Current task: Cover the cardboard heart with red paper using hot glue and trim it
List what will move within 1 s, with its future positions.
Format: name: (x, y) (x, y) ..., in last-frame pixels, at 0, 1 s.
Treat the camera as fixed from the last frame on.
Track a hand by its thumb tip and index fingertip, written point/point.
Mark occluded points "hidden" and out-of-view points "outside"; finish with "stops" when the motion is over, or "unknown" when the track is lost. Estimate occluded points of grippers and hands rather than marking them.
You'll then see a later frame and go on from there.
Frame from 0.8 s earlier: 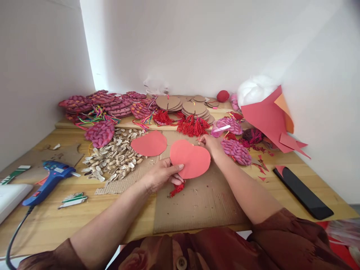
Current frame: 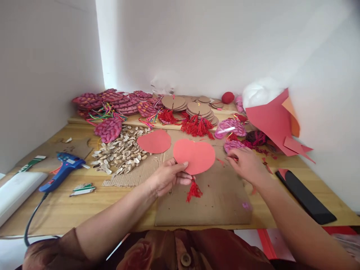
red paper-covered heart with tassel: (194, 157) (175, 171)
left hand: (191, 166)/(189, 165) (173, 181)/(171, 178)
right hand: (229, 157)/(229, 158) (205, 141)/(206, 140)

